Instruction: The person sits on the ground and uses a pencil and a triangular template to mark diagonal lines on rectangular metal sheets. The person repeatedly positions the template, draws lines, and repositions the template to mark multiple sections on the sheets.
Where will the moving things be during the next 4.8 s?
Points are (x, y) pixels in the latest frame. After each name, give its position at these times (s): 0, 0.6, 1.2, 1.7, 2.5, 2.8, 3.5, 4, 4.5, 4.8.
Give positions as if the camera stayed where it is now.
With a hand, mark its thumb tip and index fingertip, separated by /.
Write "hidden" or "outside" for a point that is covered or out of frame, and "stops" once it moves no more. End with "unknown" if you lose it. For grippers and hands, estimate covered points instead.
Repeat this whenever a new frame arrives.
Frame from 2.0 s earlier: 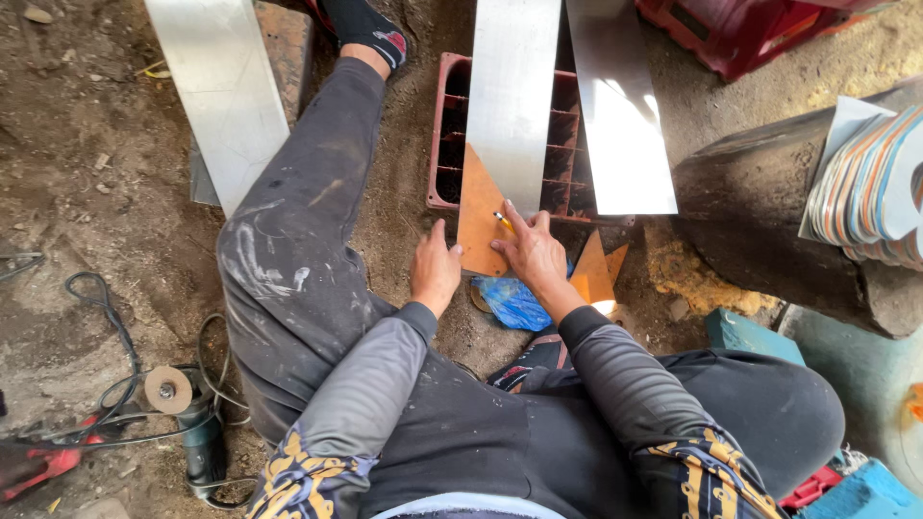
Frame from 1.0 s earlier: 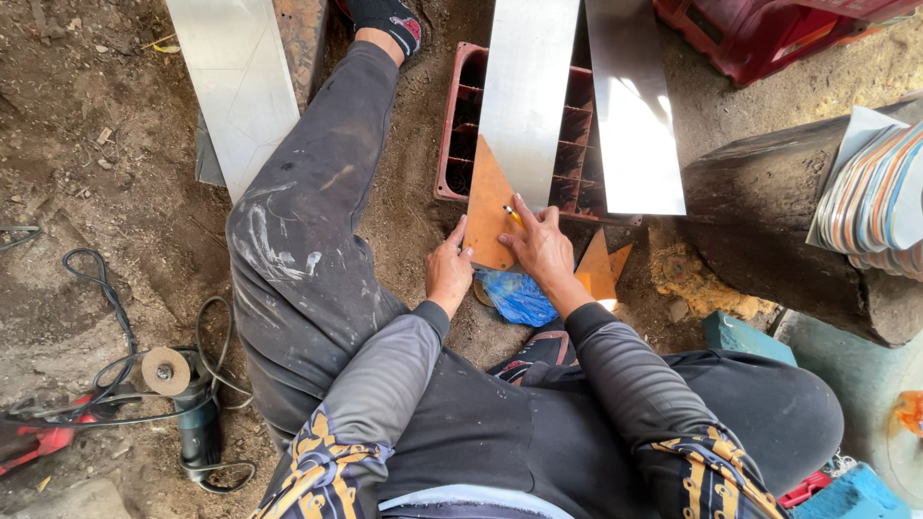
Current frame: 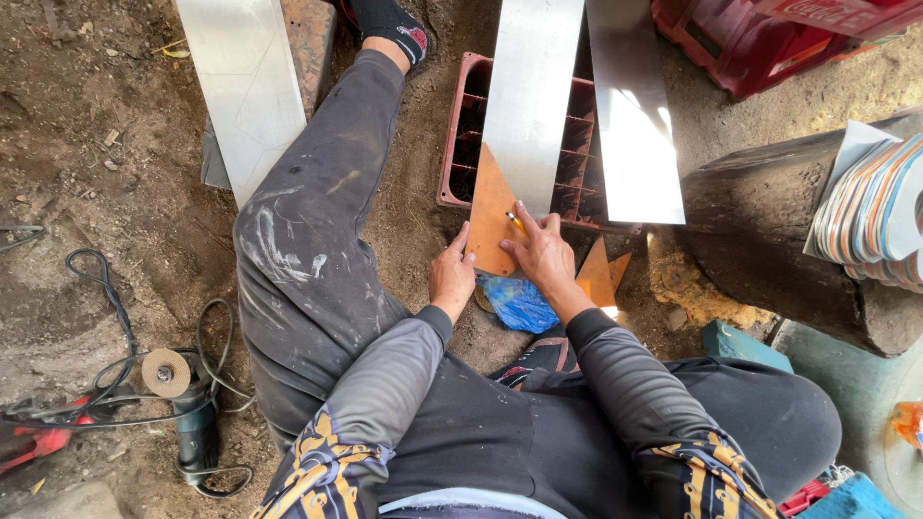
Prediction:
yellow pencil: (516, 222) (518, 222) (517, 222) (514, 220) (555, 177) (522, 156) (529, 199) (572, 296) (545, 295) (503, 326)
left hand: (474, 257)/(467, 222) (474, 257)/(467, 222) (475, 257)/(467, 221) (494, 248)/(492, 182) (487, 251)/(485, 185) (488, 216)/(483, 183) (489, 218)/(483, 184) (490, 262)/(489, 186) stops
right hand: (503, 244)/(519, 202) (505, 244)/(520, 202) (504, 244)/(520, 202) (502, 244)/(517, 202) (559, 148)/(538, 155) (507, 143)/(511, 148) (516, 188)/(523, 193) (558, 289)/(567, 287) (536, 284)/(545, 283) (494, 326)/(501, 320)

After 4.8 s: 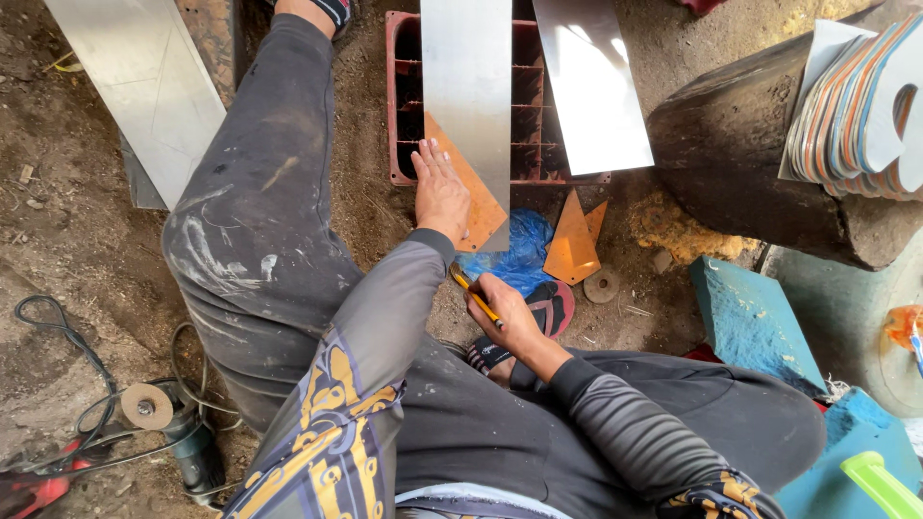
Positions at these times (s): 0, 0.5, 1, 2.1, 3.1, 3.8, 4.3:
orange kite-shaped template: (464, 195) (465, 195) (466, 196) (464, 198) (420, 216) (486, 168) (467, 162)
yellow pencil: (479, 300) (490, 289) (487, 287) (505, 292) (486, 264) (527, 218) (500, 206)
left hand: (456, 228)/(444, 152) (457, 225)/(445, 154) (457, 229)/(445, 153) (459, 233)/(444, 153) (402, 222)/(386, 213) (444, 199)/(446, 148) (476, 244)/(463, 180)
right hand: (469, 302)/(475, 294) (477, 286)/(487, 280) (475, 281)/(485, 279) (494, 283)/(508, 282) (471, 272)/(471, 277) (504, 206)/(499, 211) (486, 208)/(493, 205)

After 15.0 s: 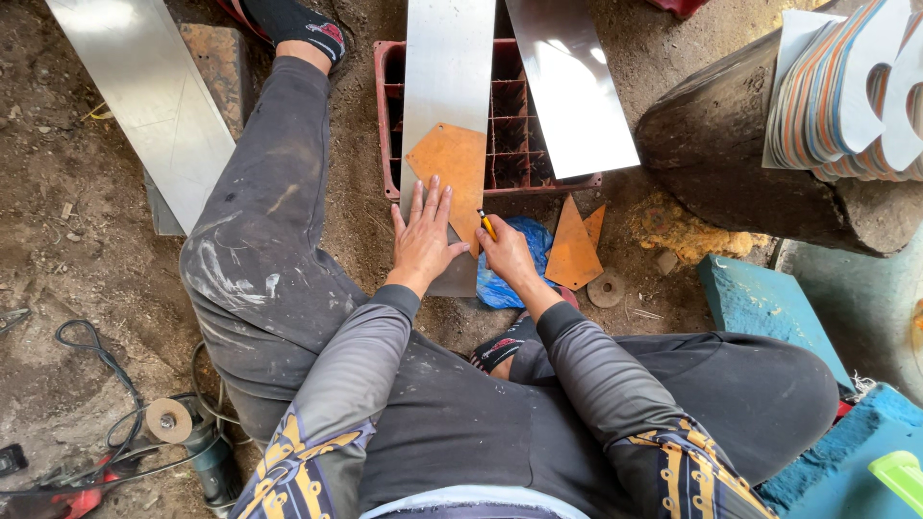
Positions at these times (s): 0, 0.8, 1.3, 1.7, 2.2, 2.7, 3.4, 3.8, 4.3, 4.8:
right hand: (477, 229)/(481, 229) (476, 228)/(486, 193) stops

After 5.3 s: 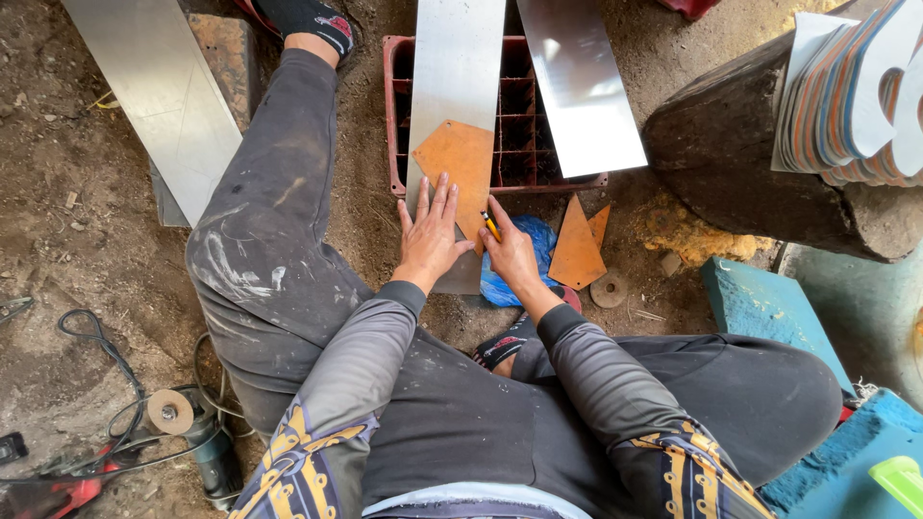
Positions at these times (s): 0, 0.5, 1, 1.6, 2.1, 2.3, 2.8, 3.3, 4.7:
yellow pencil: (492, 226) (491, 226) (491, 228) (491, 232) (490, 230) (493, 228) (494, 228) (494, 229) (444, 85)
right hand: (481, 229)/(492, 195) (482, 229)/(493, 194) (481, 231)/(492, 196) (481, 235)/(491, 200) (481, 233)/(492, 195) (483, 233)/(492, 195) (484, 232)/(493, 194) (483, 229)/(493, 196) (437, 88)/(447, 79)

